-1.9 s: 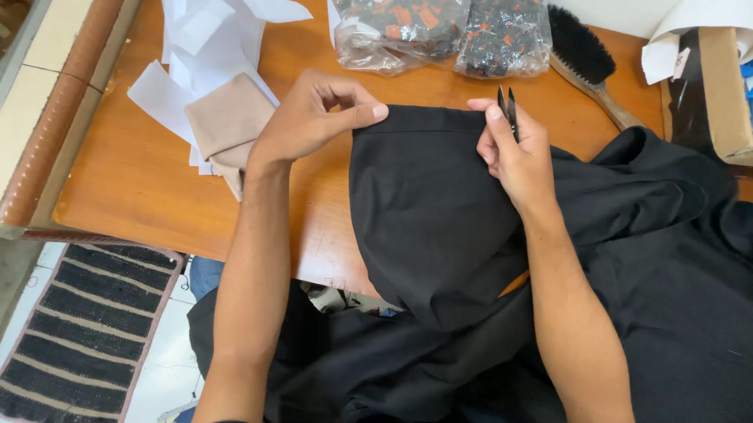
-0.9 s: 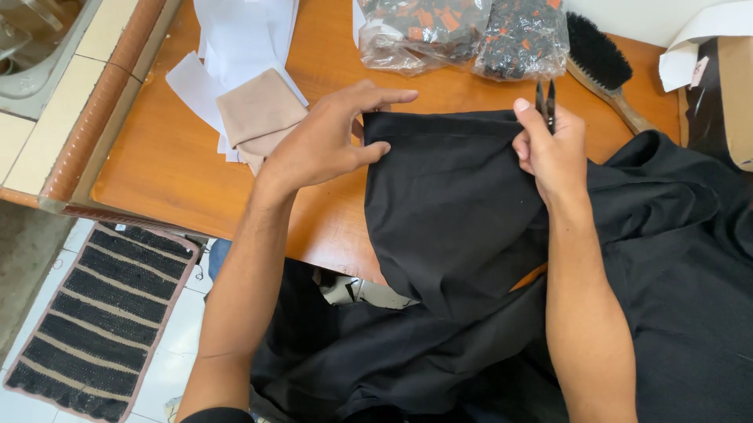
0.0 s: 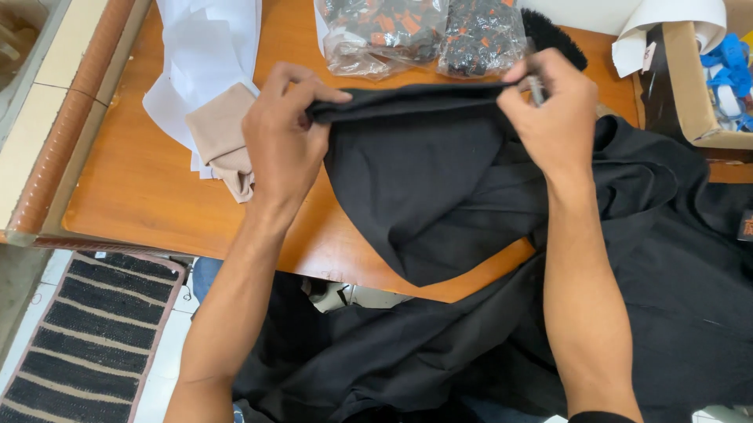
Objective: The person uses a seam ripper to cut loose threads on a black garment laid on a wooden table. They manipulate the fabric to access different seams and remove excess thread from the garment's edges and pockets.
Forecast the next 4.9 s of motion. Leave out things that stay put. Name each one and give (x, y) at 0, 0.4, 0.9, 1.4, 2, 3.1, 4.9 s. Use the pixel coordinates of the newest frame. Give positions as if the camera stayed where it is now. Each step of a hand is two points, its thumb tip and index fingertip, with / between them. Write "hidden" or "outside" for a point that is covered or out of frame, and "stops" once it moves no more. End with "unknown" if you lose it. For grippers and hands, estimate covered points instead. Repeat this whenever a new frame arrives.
black long-sleeved garment: (529, 223) (566, 222) (531, 208) (595, 254) (597, 268) (587, 267) (586, 287)
black metal thread snips: (535, 82) (527, 230) (558, 224) (564, 224) (549, 246) (538, 217) (553, 128)
left hand: (324, 102)/(344, 100) (339, 210)/(330, 183) (340, 218)/(322, 181) (335, 217)/(315, 178) (481, 236)/(491, 209) (416, 255)/(407, 184) (279, 128)/(219, 86)
right hand: (508, 91)/(505, 79) (495, 223)/(506, 238) (512, 215)/(535, 234) (509, 219)/(545, 239) (493, 227)/(530, 250) (485, 208)/(524, 233) (541, 136)/(546, 120)

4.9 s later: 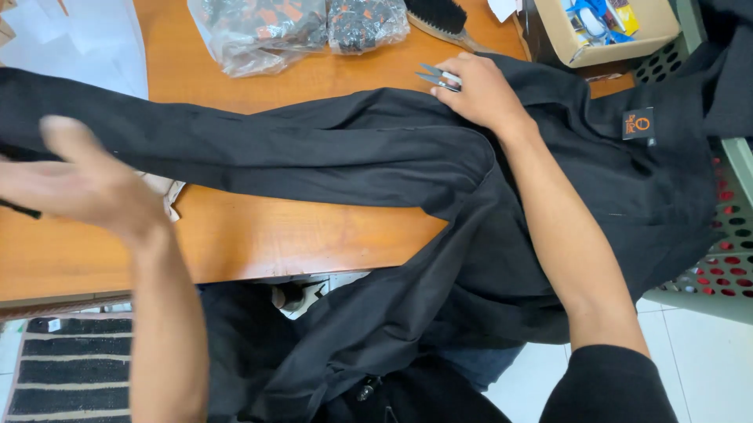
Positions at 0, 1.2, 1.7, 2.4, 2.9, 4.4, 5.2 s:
black long-sleeved garment: (488, 211) (492, 216) (481, 232) (515, 240) (493, 198) (522, 215) (486, 200)
black metal thread snips: (442, 79) (470, 73) (504, 157) (715, 184) hidden (580, 103) (470, 104)
left hand: (127, 125)/(32, 91) (442, 229)/(447, 182) (442, 162)/(445, 119) (381, 107)/(394, 110) (315, 260)/(328, 242) (196, 128)/(196, 131) (211, 169)/(224, 166)
right hand: (433, 88)/(436, 72) (457, 78)/(459, 81) (467, 188)/(504, 175) (657, 156)/(687, 155) (624, 137)/(636, 127) (525, 140)/(570, 124) (439, 140)/(467, 121)

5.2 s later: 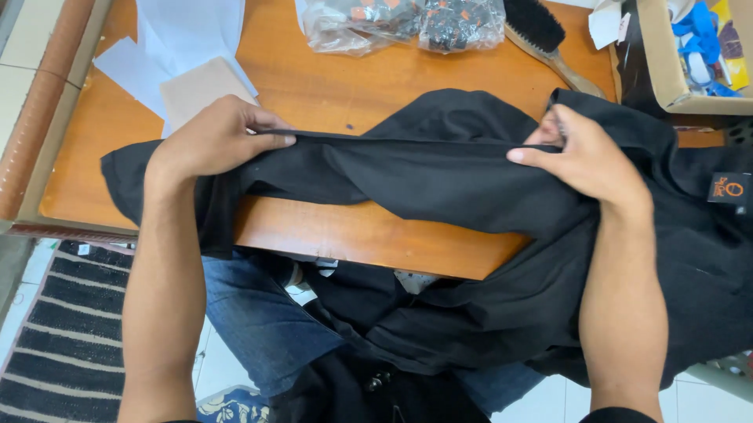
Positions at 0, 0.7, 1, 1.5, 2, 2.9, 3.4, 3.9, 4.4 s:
black long-sleeved garment: (559, 229) (591, 218) (578, 221) (544, 208) (494, 198) stops
black metal thread snips: (559, 127) (673, 113) (646, 103) (420, 96) (472, 81) (482, 83) stops
left hand: (289, 139)/(299, 138) (137, 129)/(158, 120) (150, 78)/(158, 83) (170, 106)/(160, 75) (170, 97)/(179, 107) (188, 123)/(179, 103) (180, 116)/(168, 97) (171, 115)/(166, 110) (169, 125)/(173, 100)
right hand: (515, 157)/(550, 143) (618, 152)/(670, 130) (584, 128)/(638, 118) (397, 133)/(418, 115) (433, 115)/(471, 97) (438, 128)/(481, 99) (441, 127)/(481, 98) stops

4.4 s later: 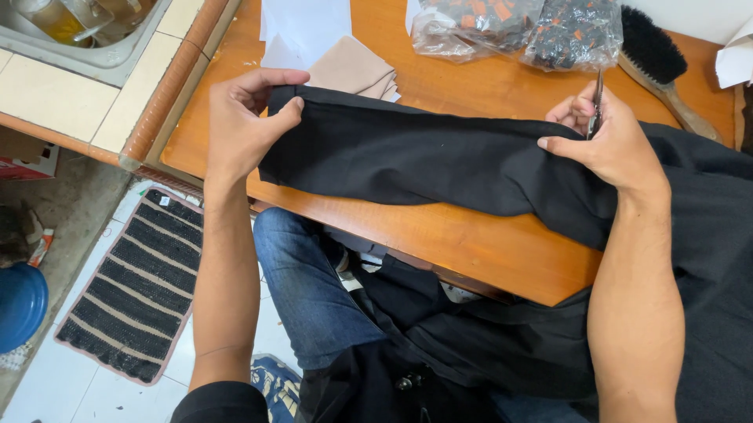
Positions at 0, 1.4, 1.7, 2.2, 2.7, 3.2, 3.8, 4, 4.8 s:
black long-sleeved garment: (591, 226) (662, 268) (688, 289) (692, 302) (683, 302) (710, 311) (697, 305) (694, 299) (680, 301)
black metal thread snips: (597, 106) (666, 139) outside outside outside outside outside outside outside
left hand: (298, 100)/(306, 78) (279, 78)/(280, 65) (278, 73)/(276, 56) (519, 155)/(503, 140) (438, 80)/(420, 85) (432, 78)/(429, 68) (407, 90)/(415, 90) (439, 123)/(437, 107) (679, 226)/(673, 216)
right hand: (544, 141)/(591, 120) (639, 150)/(673, 150) (731, 186)/outside (731, 219)/outside outside outside (744, 258)/outside (739, 259)/outside (748, 269)/outside

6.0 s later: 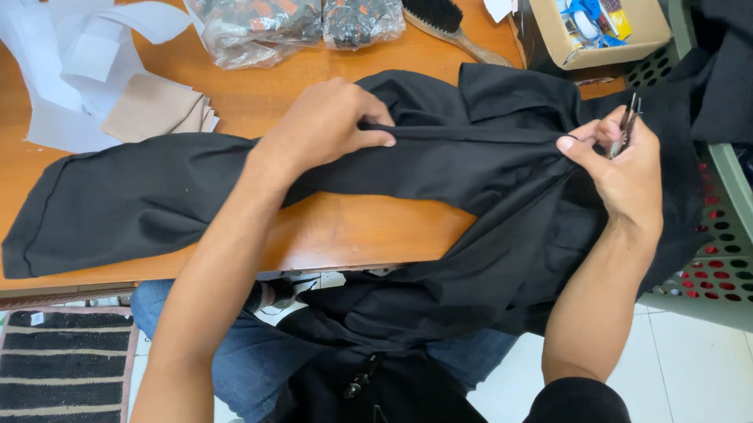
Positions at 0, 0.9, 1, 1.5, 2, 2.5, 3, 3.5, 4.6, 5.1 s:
black long-sleeved garment: (518, 211) (495, 204) (488, 202) (480, 195) (459, 187) (460, 184) (448, 179) (439, 178) (513, 225) (501, 221)
black metal thread snips: (625, 126) (601, 124) (593, 120) (361, 128) (367, 124) (246, 96) (255, 92) (275, 81) (546, 167) (566, 138)
left hand: (388, 137)/(384, 132) (142, 110)/(123, 98) (137, 112)/(109, 86) (206, 174)/(203, 159) (192, 192)/(199, 214) (213, 151)/(215, 143) (216, 142)/(221, 148) (205, 276)/(205, 301) unknown
right hand: (562, 141)/(612, 144) (558, 130)/(592, 139) (553, 130)/(581, 133) (342, 158)/(371, 155) (345, 148)/(373, 144) (234, 136)/(248, 117) (245, 123)/(260, 112) (245, 92)/(272, 95) (496, 170)/(542, 165) (506, 175)/(547, 148)

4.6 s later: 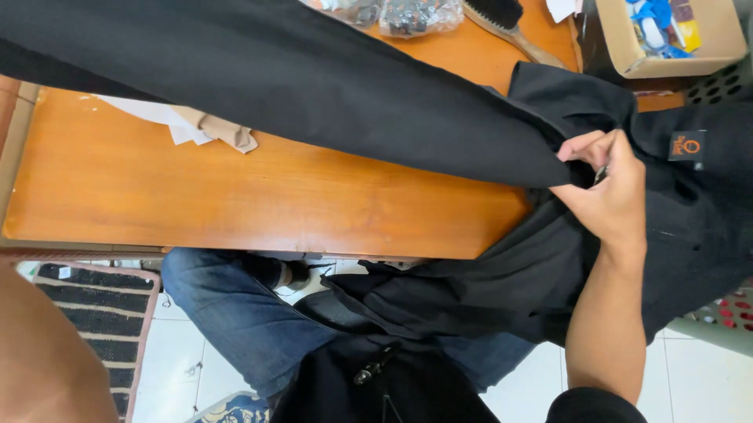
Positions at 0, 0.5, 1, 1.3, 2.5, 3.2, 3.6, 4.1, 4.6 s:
black long-sleeved garment: (559, 229) (545, 223) (558, 222) (550, 229) (535, 228) (531, 223) stops
black metal thread snips: (602, 173) (627, 145) (628, 179) (642, 192) (562, 218) stops
right hand: (546, 171)/(598, 171) (556, 178)/(605, 154) (559, 191)/(618, 181) (566, 191)/(622, 195) (567, 205)/(555, 196) (558, 204)/(546, 198) (565, 204)/(551, 197) (558, 200)/(550, 202) (568, 208)/(554, 207)

